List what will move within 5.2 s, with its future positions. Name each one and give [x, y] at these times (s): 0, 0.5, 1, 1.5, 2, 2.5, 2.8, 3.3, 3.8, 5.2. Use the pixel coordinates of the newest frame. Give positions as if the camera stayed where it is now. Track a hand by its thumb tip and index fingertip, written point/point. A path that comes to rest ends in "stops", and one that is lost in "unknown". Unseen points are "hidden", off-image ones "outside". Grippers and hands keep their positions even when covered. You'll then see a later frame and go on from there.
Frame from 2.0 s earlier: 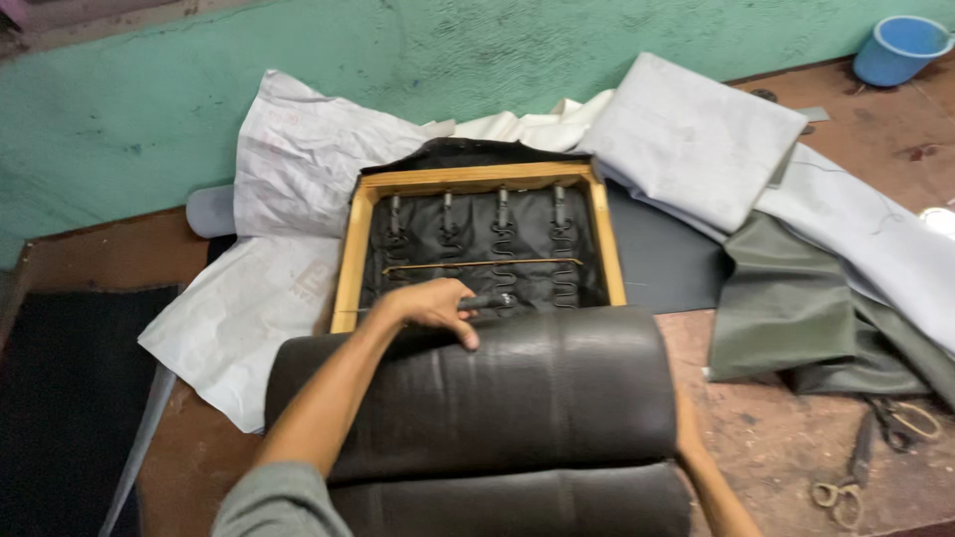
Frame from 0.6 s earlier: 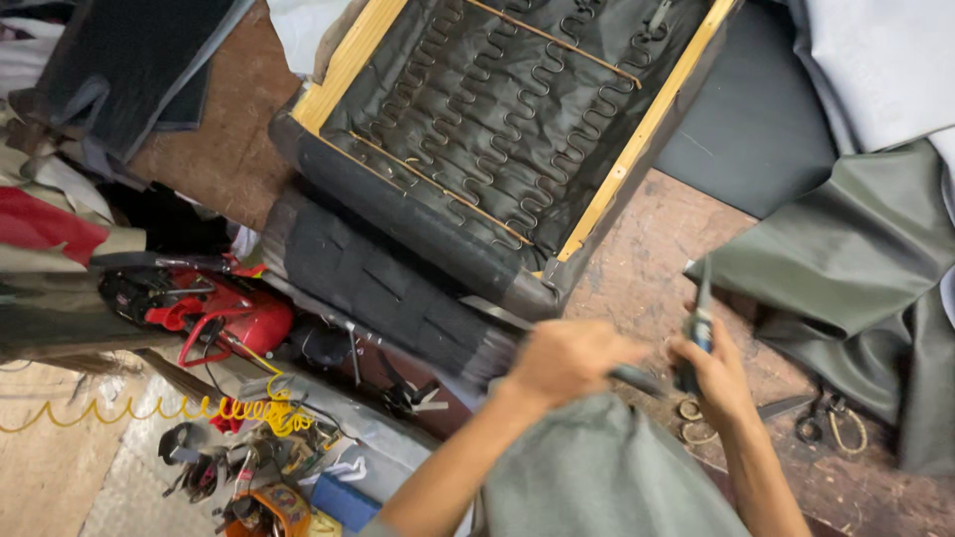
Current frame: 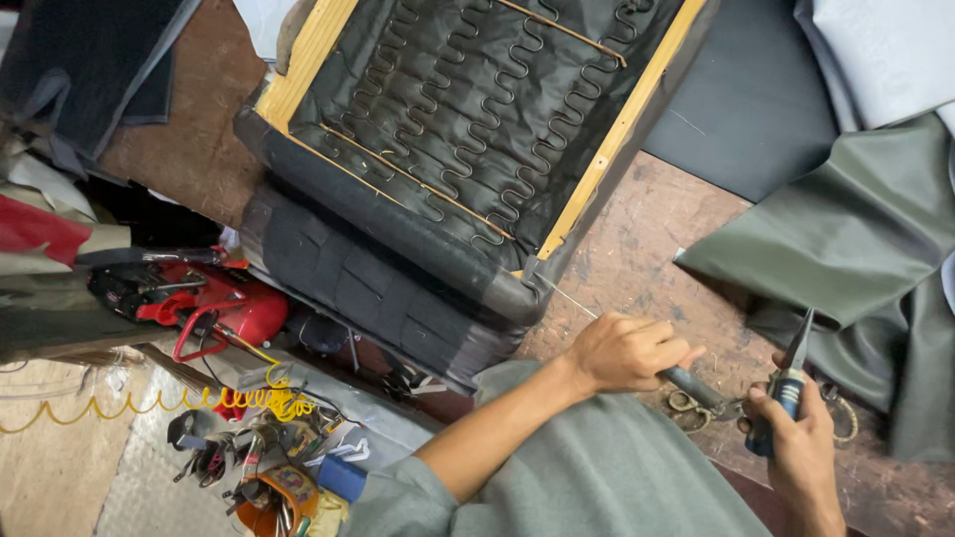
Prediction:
long screwdriver with dark handle: [666, 371] [662, 373] [663, 373] [658, 367] [650, 354] [665, 361] [653, 367] [662, 363] [640, 350] [662, 356]
blue-handled needle-nose pliers: [785, 388] [800, 397] [798, 405] [795, 413] [725, 419] [839, 505] [795, 422] [772, 401] [695, 338] [729, 367]
left hand: [697, 358]/[666, 355] [691, 350]/[657, 358] [692, 351]/[661, 359] [686, 339]/[653, 352] [670, 341]/[665, 343] [662, 353]/[680, 336] [652, 366]/[651, 363] [655, 365]/[650, 358] [653, 365]/[654, 358] [677, 364]/[692, 343]
right hand: [756, 394]/[774, 365] [749, 427]/[837, 343] [749, 431]/[834, 351] [747, 435]/[835, 356] [760, 431]/[847, 380] [729, 453]/[785, 413] [741, 439]/[832, 400] [729, 409]/[801, 364] [674, 352]/[714, 314] [694, 376]/[758, 326]

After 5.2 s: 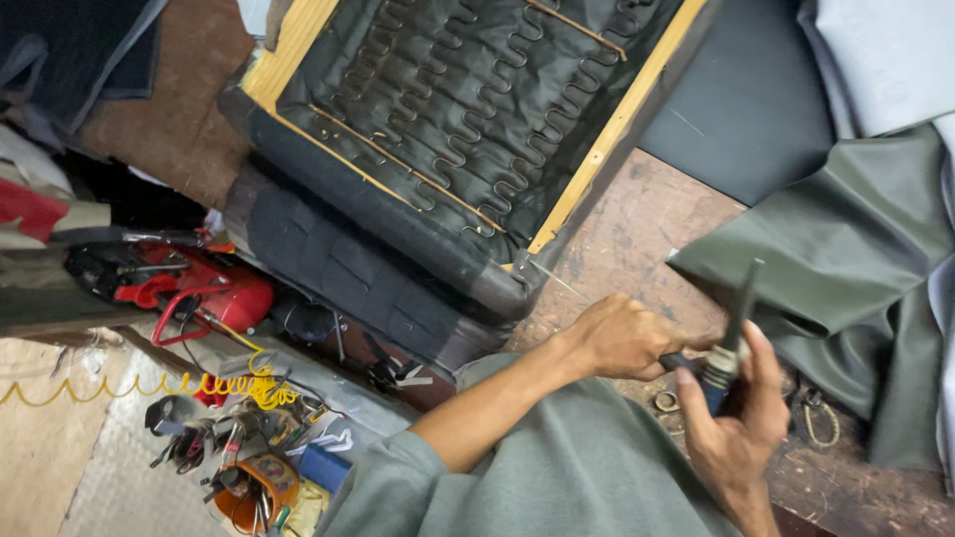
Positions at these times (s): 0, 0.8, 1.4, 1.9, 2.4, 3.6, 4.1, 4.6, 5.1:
long screwdriver with dark handle: [654, 351] [644, 327] [660, 339] [650, 333] [690, 348] [660, 273] [647, 261] [652, 245] [647, 227]
blue-handled needle-nose pliers: [722, 365] [706, 402] [745, 402] [777, 402] [774, 396] [769, 353] [807, 314] [854, 266] [781, 260]
left hand: [668, 359]/[685, 338] [655, 327]/[644, 325] [654, 344]/[653, 332] [643, 334]/[641, 332] [683, 345]/[683, 338] [682, 267]/[665, 268] [664, 249]/[651, 253] [666, 233]/[652, 237] [671, 225]/[653, 239]
right hand: [686, 373]/[753, 325] [730, 401]/[800, 373] [725, 417]/[785, 392] [727, 414]/[798, 381] [732, 406]/[803, 374] [728, 369]/[792, 328] [751, 331]/[798, 265] [755, 289]/[762, 222] [780, 278]/[797, 207]

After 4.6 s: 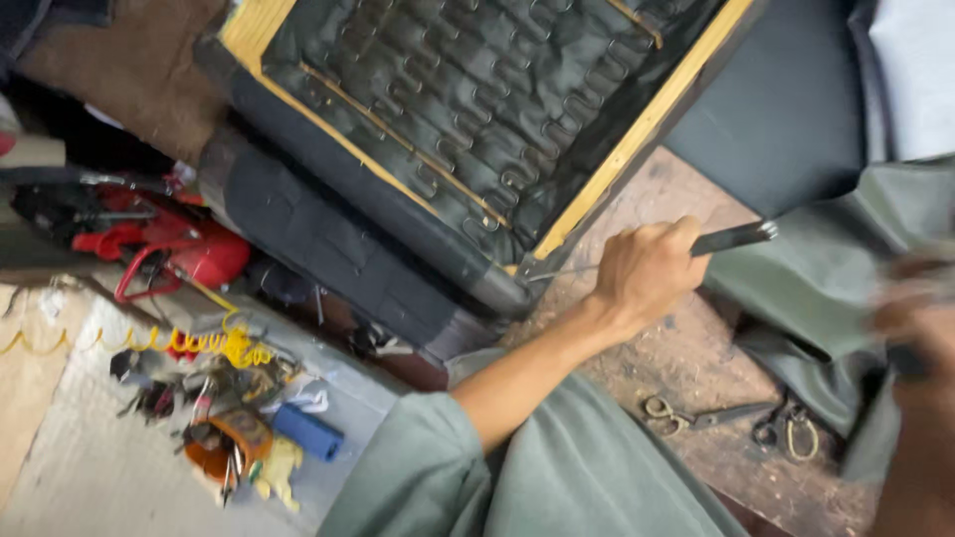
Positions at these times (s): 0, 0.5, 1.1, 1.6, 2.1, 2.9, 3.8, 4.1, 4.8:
long screwdriver with dark handle: [691, 248] [682, 223] [664, 260] [604, 252] [460, 224] [501, 276] [498, 277] [495, 276] [492, 267]
blue-handled needle-nose pliers: [913, 306] [828, 284] [810, 369] [745, 356] [638, 356] [616, 292] [609, 280] [600, 301] [607, 323]
left hand: [711, 237]/[692, 239] [710, 226]/[686, 236] [669, 258]/[665, 264] [647, 245]/[652, 238] [503, 198]/[481, 249] [528, 279]/[520, 271] [526, 278]/[518, 270] [525, 277]/[511, 276] [522, 270]/[504, 275]
right hand: [796, 312]/[819, 242] [824, 303]/[859, 230] [790, 386]/[829, 345] [725, 377]/[755, 323] [633, 395]/[630, 329] [637, 317]/[594, 280] [606, 295]/[602, 275] [581, 319]/[592, 315] [593, 347]/[584, 330]

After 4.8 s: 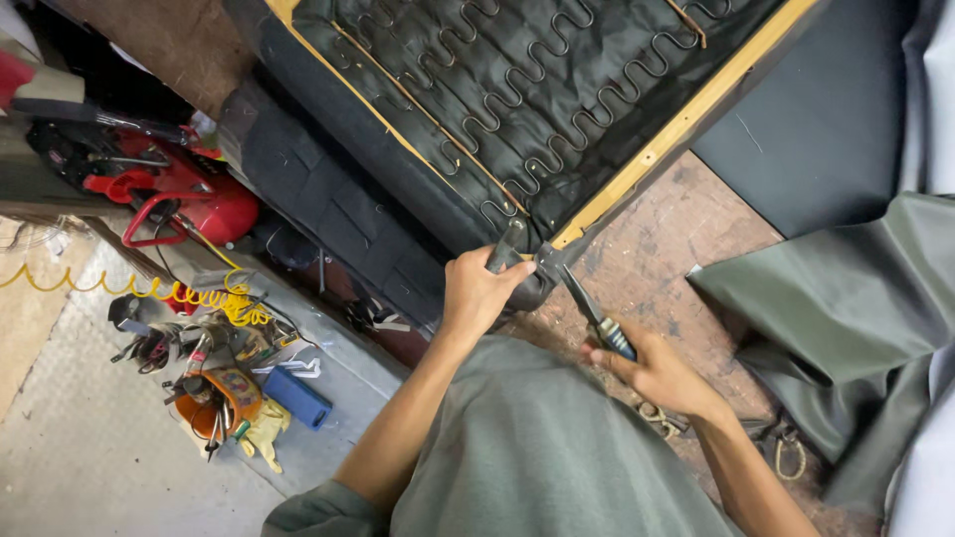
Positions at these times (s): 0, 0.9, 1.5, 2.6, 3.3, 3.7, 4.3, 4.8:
blue-handled needle-nose pliers: [609, 331] [558, 339] [561, 337] [584, 323] [569, 309] [625, 331] [591, 314] [565, 301]
right hand: [591, 353]/[584, 336] [549, 352]/[536, 345] [552, 335]/[557, 315] [576, 353]/[573, 315] [552, 307]/[557, 294] [603, 340]/[607, 324] [579, 342]/[574, 305] [546, 299]/[554, 285]

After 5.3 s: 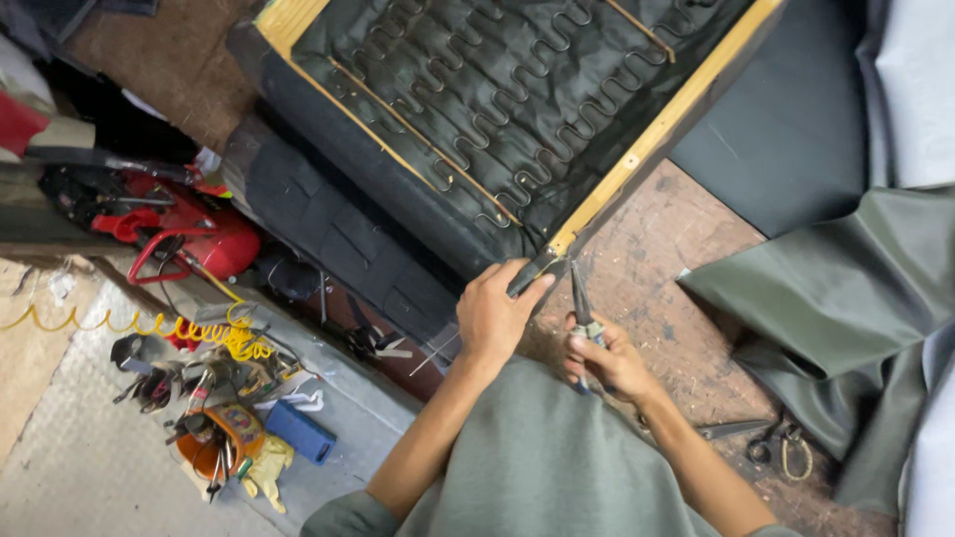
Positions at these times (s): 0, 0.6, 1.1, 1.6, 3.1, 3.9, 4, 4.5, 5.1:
long screwdriver with dark handle: [513, 288] [514, 299] [516, 326] [499, 328] [589, 140] [622, 156] [628, 162] [633, 173] [584, 166]
blue-handled needle-nose pliers: [586, 331] [703, 338] [641, 377] [643, 365] [690, 346] [748, 245] [793, 158] [695, 126] [788, 114]
left hand: [548, 278]/[529, 267] [541, 291]/[532, 269] [540, 317]/[555, 280] [551, 321]/[545, 290] [629, 108]/[601, 142] [652, 146]/[636, 175] [656, 153]/[639, 177] [655, 166]/[641, 179] [607, 149]/[599, 169]
right hand: [573, 340]/[568, 328] [692, 359]/[678, 337] [627, 393]/[632, 372] [627, 382]/[633, 361] [669, 358]/[673, 333] [730, 285]/[761, 201] [770, 210]/[811, 121] [731, 127]/[716, 79] [790, 168]/[798, 94]

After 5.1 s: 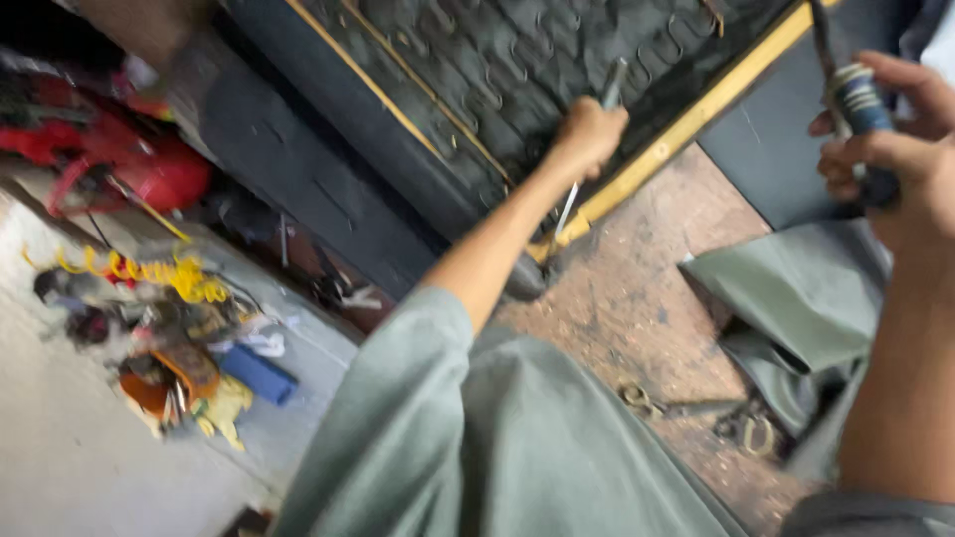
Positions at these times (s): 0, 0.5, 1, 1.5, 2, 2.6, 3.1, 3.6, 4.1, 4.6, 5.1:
long screwdriver with dark handle: [597, 127] [584, 110] [588, 112] [597, 105] [594, 109] [582, 167] [540, 150] [556, 32] [548, 291] [547, 286] [550, 293]
blue-handled needle-nose pliers: [852, 92] [810, 242] [733, 294] [696, 313] [657, 317] [608, 331] [587, 335] [585, 329] [600, 323] [597, 323] [601, 336]
left hand: [624, 110]/[613, 132] [604, 110]/[597, 128] [613, 95]/[603, 111] [618, 93]/[606, 116] [621, 90]/[606, 113] [627, 143]/[600, 190] [580, 126]/[552, 177] [601, 29]/[580, 85] [583, 285]/[572, 302] [578, 285]/[564, 300] [582, 304]/[573, 300]
right hand: [842, 156]/[866, 70] [800, 295]/[812, 222] [727, 333]/[736, 274] [684, 349]/[694, 295] [653, 352]/[652, 296] [603, 361]/[598, 320] [587, 365]/[577, 336] [586, 350]/[575, 341] [605, 355]/[596, 335] [598, 345]/[590, 331] [587, 354]/[591, 371]

